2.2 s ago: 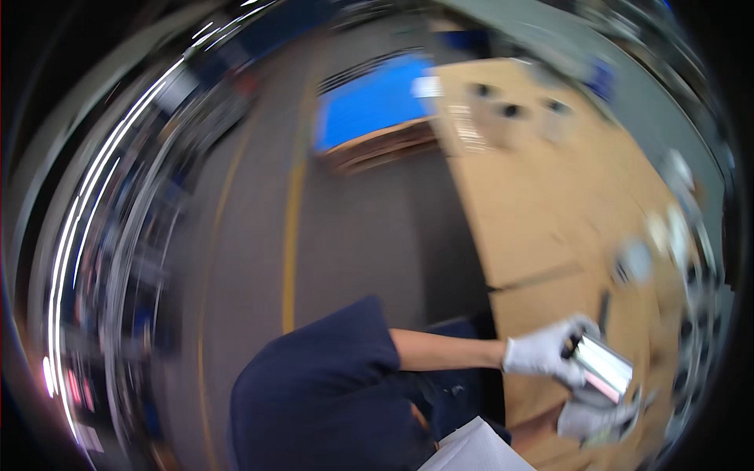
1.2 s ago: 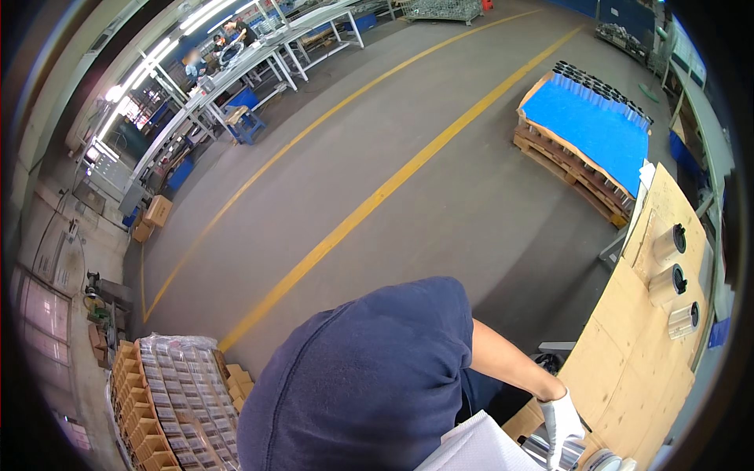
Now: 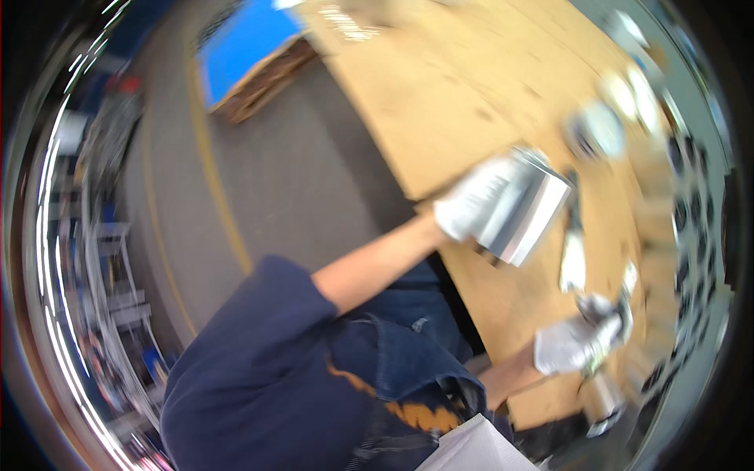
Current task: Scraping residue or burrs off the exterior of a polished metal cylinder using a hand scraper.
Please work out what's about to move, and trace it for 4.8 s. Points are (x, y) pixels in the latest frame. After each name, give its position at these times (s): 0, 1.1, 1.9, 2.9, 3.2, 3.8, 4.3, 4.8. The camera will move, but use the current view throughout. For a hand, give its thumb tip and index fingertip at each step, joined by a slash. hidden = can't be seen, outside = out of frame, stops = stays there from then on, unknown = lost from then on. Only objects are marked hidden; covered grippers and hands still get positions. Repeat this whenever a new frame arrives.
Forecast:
polished metal cylinder: (523, 213) (544, 226) (545, 222) (543, 224) (528, 233) stops
small scraper with green taped handle: (613, 324) (582, 280) (581, 285) (562, 303) (551, 305) (550, 308) (583, 273) (568, 264)
left hand: (524, 168)/(544, 168) (556, 252)/(560, 183) (566, 161)/(550, 185) (562, 167)/(553, 183) (560, 197)/(550, 203) (535, 149)/(536, 192) (547, 195)/(539, 198) (555, 191)/(539, 201)
right hand: (619, 325)/(622, 307) (583, 306)/(595, 269) (583, 309)/(594, 277) (530, 274)/(560, 298) (517, 283)/(548, 305) (517, 283)/(548, 303) (594, 294)/(592, 263) (586, 272)/(578, 250)

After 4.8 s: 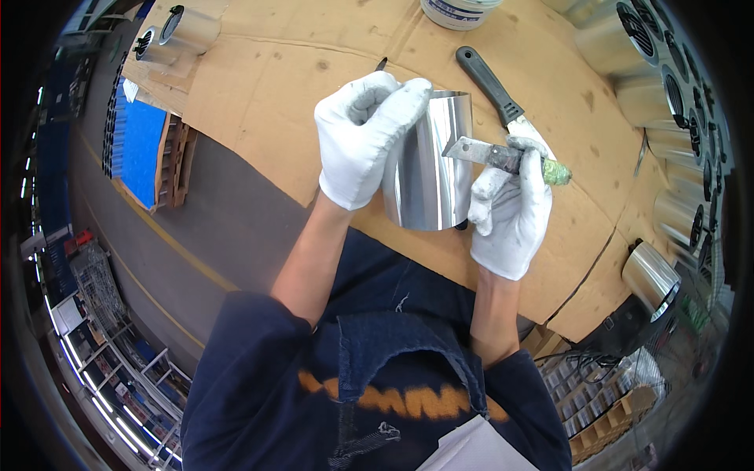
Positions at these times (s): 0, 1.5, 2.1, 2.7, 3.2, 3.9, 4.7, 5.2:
small scraper with green taped handle: (509, 159) (509, 167) (510, 168) (507, 171) (567, 179) (537, 170) (517, 169) (517, 169)
left hand: (418, 89)/(408, 115) (418, 93)/(412, 112) (419, 93)/(409, 120) (415, 109)/(410, 123) (422, 91)/(416, 113) (417, 99)/(403, 126) (429, 87)/(410, 117) (432, 87)/(417, 113)
right hand: (541, 155)/(512, 133) (537, 161)/(514, 140) (536, 163)/(514, 141) (516, 166)/(504, 153) (573, 176)/(567, 154) (550, 159)/(530, 152) (536, 157)/(513, 149) (531, 155)/(511, 147)

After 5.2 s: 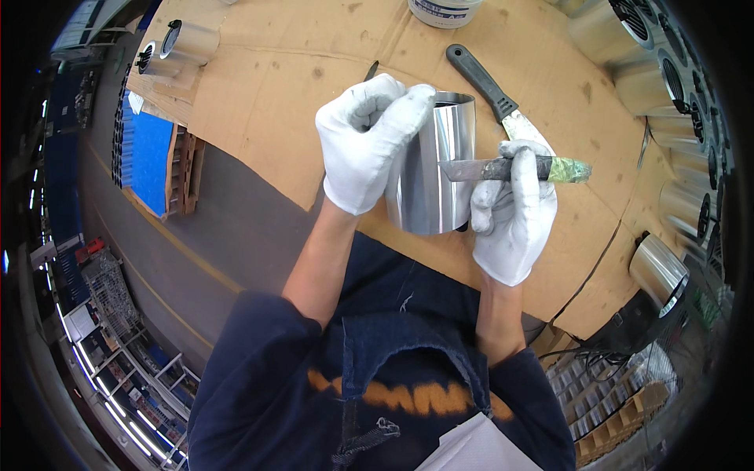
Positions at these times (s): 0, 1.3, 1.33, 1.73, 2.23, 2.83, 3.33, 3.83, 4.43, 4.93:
polished metal cylinder: (431, 164) (433, 166) (433, 166) (435, 165) (432, 165) (416, 163) (412, 161) (395, 174) stops
small scraper with green taped handle: (515, 170) (514, 170) (514, 171) (514, 169) (515, 170) (536, 182) (540, 186) (535, 190) (492, 140) (493, 139)
left hand: (424, 93)/(411, 119) (419, 95)/(412, 114) (417, 95)/(411, 115) (416, 96)/(409, 119) (413, 96)/(404, 121) (340, 76)/(372, 126) (361, 82)/(374, 121) (335, 107)/(350, 140) (352, 93)/(350, 134) (355, 95)/(361, 126)
right hand: (528, 155)/(508, 147) (526, 158)/(508, 151) (528, 160)/(509, 154) (522, 155)/(506, 145) (526, 153)/(502, 145) (555, 170)/(533, 157) (560, 179)/(538, 164) (552, 182)/(532, 169) (519, 128)/(488, 116) (515, 128)/(483, 116)

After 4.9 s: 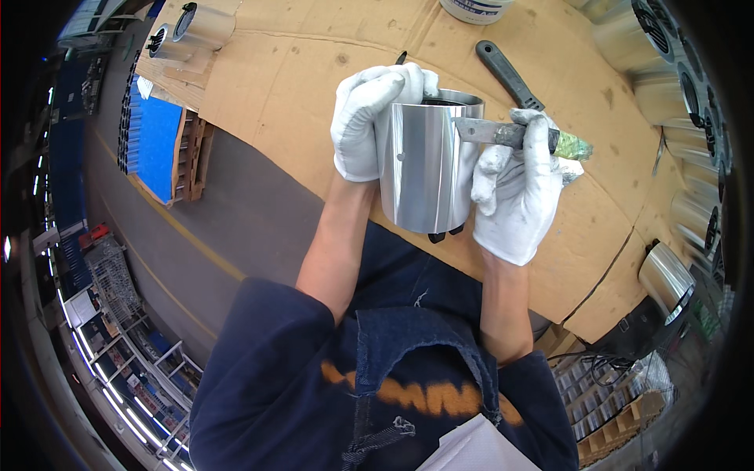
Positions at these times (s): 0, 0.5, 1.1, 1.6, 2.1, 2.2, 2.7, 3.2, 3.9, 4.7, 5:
polished metal cylinder: (429, 165) (430, 163) (429, 163) (430, 164) (430, 164) (429, 164) (434, 162) (434, 156) (434, 156) (427, 144) (439, 142)
small scraper with green taped handle: (523, 137) (524, 135) (522, 137) (524, 139) (525, 138) (526, 139) (595, 183) (627, 223) (605, 219) (621, 219) (632, 220)
left hand: (387, 81)/(390, 114) (385, 78)/(384, 120) (385, 81)/(386, 120) (385, 86)/(391, 117) (389, 88)/(394, 118) (385, 87)/(391, 118) (388, 81)/(395, 115) (387, 69)/(381, 109) (379, 73)/(386, 107) (405, 64)/(410, 59) (406, 77)/(420, 82)
right hand: (546, 127)/(514, 113) (544, 126)/(515, 114) (540, 127)/(515, 117) (544, 127)/(518, 119) (547, 127)/(516, 113) (545, 130)/(522, 120) (623, 185)/(605, 159) (623, 221)/(630, 204) (599, 220)/(606, 202) (625, 225)/(626, 204) (638, 231)/(637, 208)

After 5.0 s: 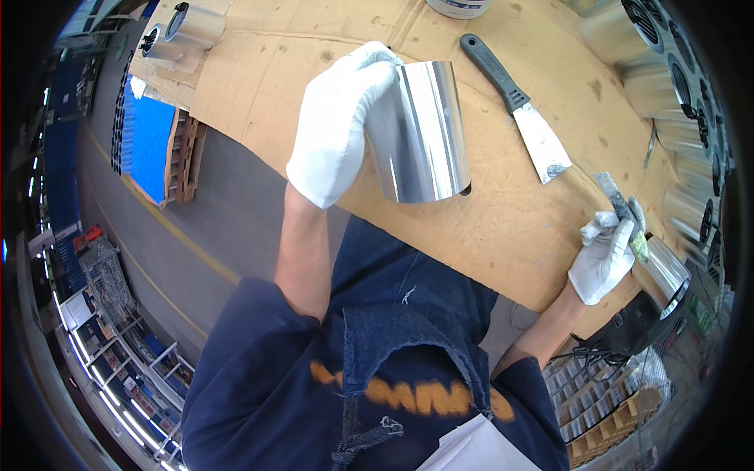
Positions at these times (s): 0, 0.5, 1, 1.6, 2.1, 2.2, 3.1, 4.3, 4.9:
polished metal cylinder: (419, 133) (424, 141) (447, 152) (427, 144) (439, 149) (439, 148) (438, 146) (435, 146) hidden
small scraper with green taped handle: (623, 212) (630, 224) (634, 216) (636, 217) (633, 227) (599, 215) (514, 171) stops
left hand: (385, 69)/(400, 74) (398, 86)/(412, 84) (431, 122)/(434, 115) (421, 89)/(422, 86) (447, 94)/(444, 87) (446, 94)/(442, 84) (441, 91)/(438, 83) (437, 92)/(434, 84) unknown
right hand: (630, 223)/(628, 200) (645, 247)/(639, 214) (642, 233)/(643, 206) (643, 235)/(644, 209) (643, 241)/(642, 215) (623, 230)/(612, 202) (551, 164)/(520, 149) stops

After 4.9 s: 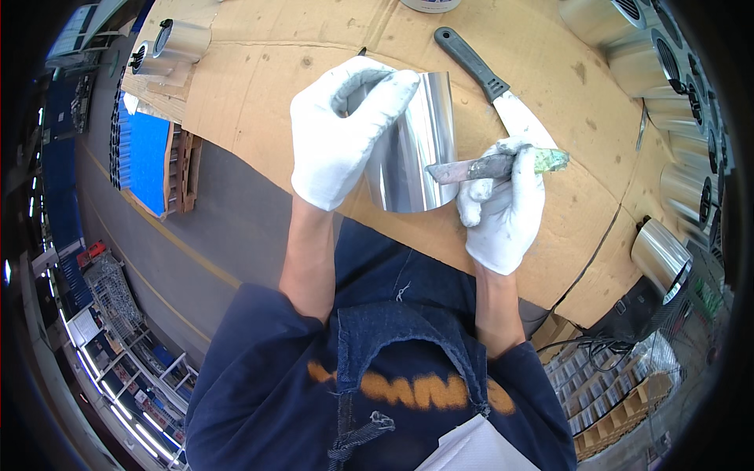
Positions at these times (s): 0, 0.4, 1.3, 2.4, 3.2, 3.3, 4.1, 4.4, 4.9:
polished metal cylinder: hidden hidden (415, 145) (414, 144) (395, 137) (393, 142) (401, 149) (398, 146) (433, 147)
small scraper with green taped handle: (497, 166) (499, 165) (500, 165) (502, 166) (538, 175) (541, 177) (551, 181) (553, 180) (563, 187)
right hand: (533, 155)/(502, 143) (534, 154)/(502, 142) (535, 152)/(503, 140) (536, 155)/(506, 143) (574, 176)/(549, 152) (576, 181)/(552, 156) (577, 186)/(561, 165) (582, 183)/(564, 157) (591, 194)/(573, 171)

